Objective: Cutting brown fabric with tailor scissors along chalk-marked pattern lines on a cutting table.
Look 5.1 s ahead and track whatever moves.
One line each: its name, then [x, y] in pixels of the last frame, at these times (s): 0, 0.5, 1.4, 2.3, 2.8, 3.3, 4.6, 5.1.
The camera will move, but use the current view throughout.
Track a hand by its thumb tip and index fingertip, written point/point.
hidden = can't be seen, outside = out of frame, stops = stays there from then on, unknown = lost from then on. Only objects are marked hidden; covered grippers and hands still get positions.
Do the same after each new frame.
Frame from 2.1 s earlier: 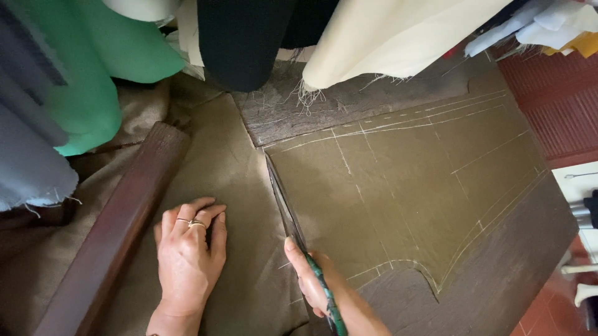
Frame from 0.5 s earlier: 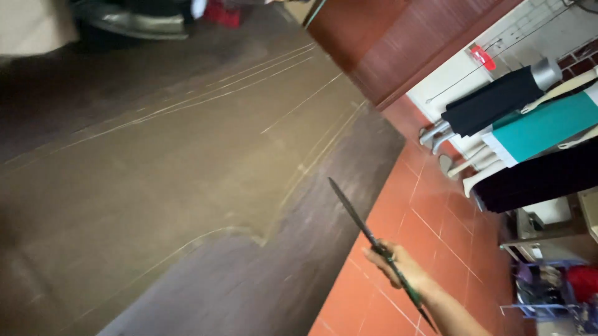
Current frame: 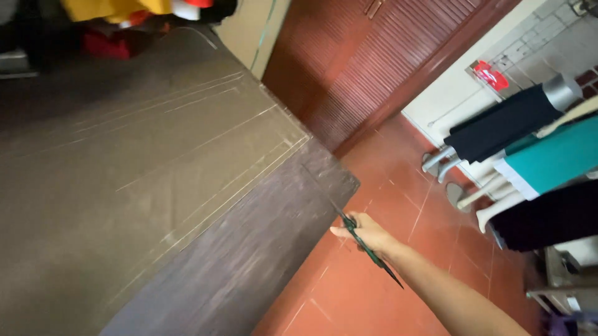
green-handled tailor scissors: [348, 222] [353, 175] [350, 170] [346, 177] [344, 174] [344, 170] [333, 161] [329, 163]
right hand: [330, 230]/[348, 228] [345, 173]/[360, 184] [353, 167]/[355, 181] [344, 177]/[344, 186] [342, 172]/[342, 183] [342, 172]/[346, 183] [352, 156]/[332, 166] [339, 165]/[331, 170]

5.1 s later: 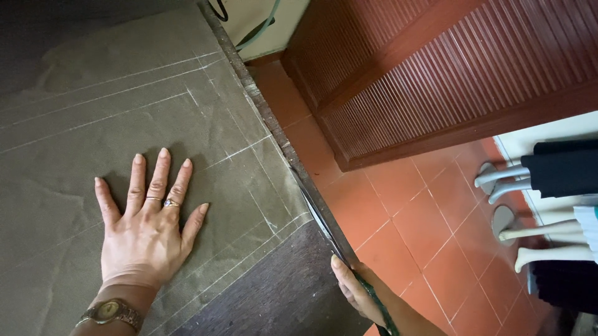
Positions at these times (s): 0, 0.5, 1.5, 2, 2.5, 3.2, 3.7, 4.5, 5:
green-handled tailor scissors: [338, 250] [339, 251] [326, 232] [319, 228] [318, 224] [309, 215] [293, 195] [295, 193] [287, 184]
left hand: [207, 209]/[189, 162] [206, 213]/[188, 163] [203, 215]/[184, 166] [200, 218]/[181, 167] [198, 221]/[179, 170] [197, 221]/[178, 171] stops
right hand: [355, 264]/[338, 268] [376, 265]/[336, 268] [325, 240]/[323, 248] [308, 228]/[309, 235] [308, 227]/[323, 253] [297, 216]/[316, 247] [280, 194]/[302, 228] [282, 187]/[304, 222] [268, 178]/[279, 202]

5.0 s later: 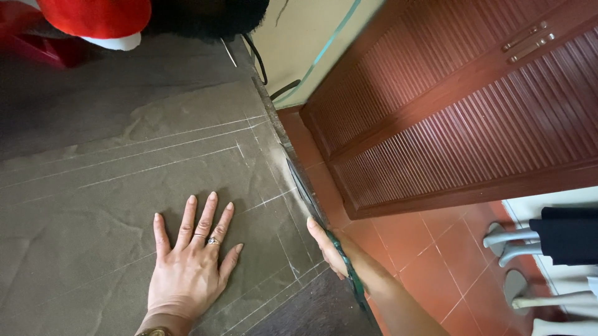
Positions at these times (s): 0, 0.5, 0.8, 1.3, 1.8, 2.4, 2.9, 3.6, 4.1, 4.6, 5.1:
green-handled tailor scissors: [320, 224] [320, 222] [313, 206] [313, 207] [306, 190] [303, 187] [373, 207] [390, 139] [364, 101] [334, 89] [321, 91]
left hand: [240, 251]/[231, 204] [240, 249]/[230, 204] [240, 249]/[230, 205] [240, 250]/[230, 205] [240, 249]/[231, 205] [240, 249]/[230, 205] [249, 253]/[242, 208] [319, 282]/[304, 269] [325, 212]/[305, 195] [313, 182]/[289, 168] [311, 179]/[288, 163]
right hand: [307, 218]/[310, 240] [309, 216]/[326, 250] [298, 200]/[316, 230] [300, 201]/[322, 231] [291, 178]/[308, 212] [288, 179]/[303, 216] [373, 203]/[378, 233] [389, 129]/[398, 154] [362, 88]/[378, 114] [339, 90]/[355, 92] [328, 91]/[342, 92]

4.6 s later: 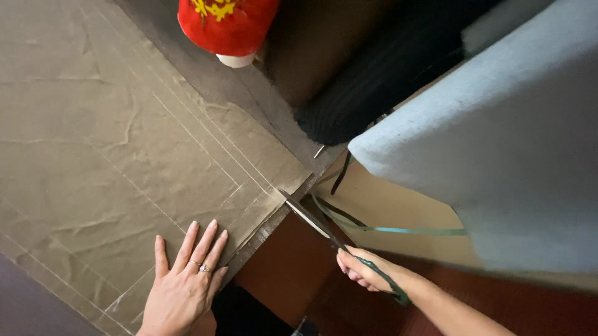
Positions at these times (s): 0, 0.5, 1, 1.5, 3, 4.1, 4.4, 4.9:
green-handled tailor scissors: [338, 245] [330, 233] [328, 237] [314, 218] [286, 199] [266, 184] [256, 174] [249, 166]
right hand: [339, 250]/[350, 272] [332, 239]/[344, 258] [326, 245]/[347, 258] [314, 226]/[330, 240] [284, 205]/[308, 222] [262, 186]/[283, 211] [250, 172]/[271, 197] [239, 170]/[267, 186]

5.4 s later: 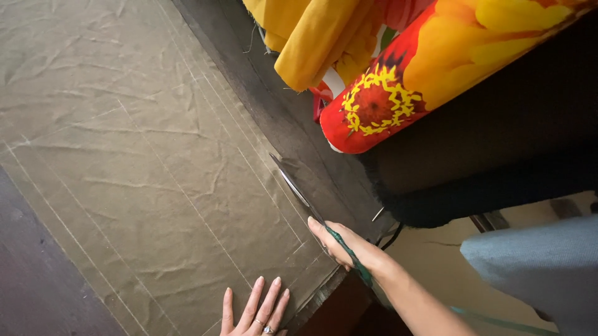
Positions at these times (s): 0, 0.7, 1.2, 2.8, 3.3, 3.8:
green-handled tailor scissors: [317, 217] [378, 263] [437, 308] [382, 275] [345, 244] [384, 289]
narrow brown fabric scrap: [320, 286] [320, 286] hidden [214, 329] hidden hidden
left hand: [288, 321]/[286, 289] [313, 312]/[314, 286] [383, 208]/[389, 196] outside unknown
right hand: [308, 216]/[333, 240] [373, 282]/[396, 288] [428, 324]/outside [383, 295]/[402, 306] [351, 239]/[346, 274] [393, 289]/[393, 329]

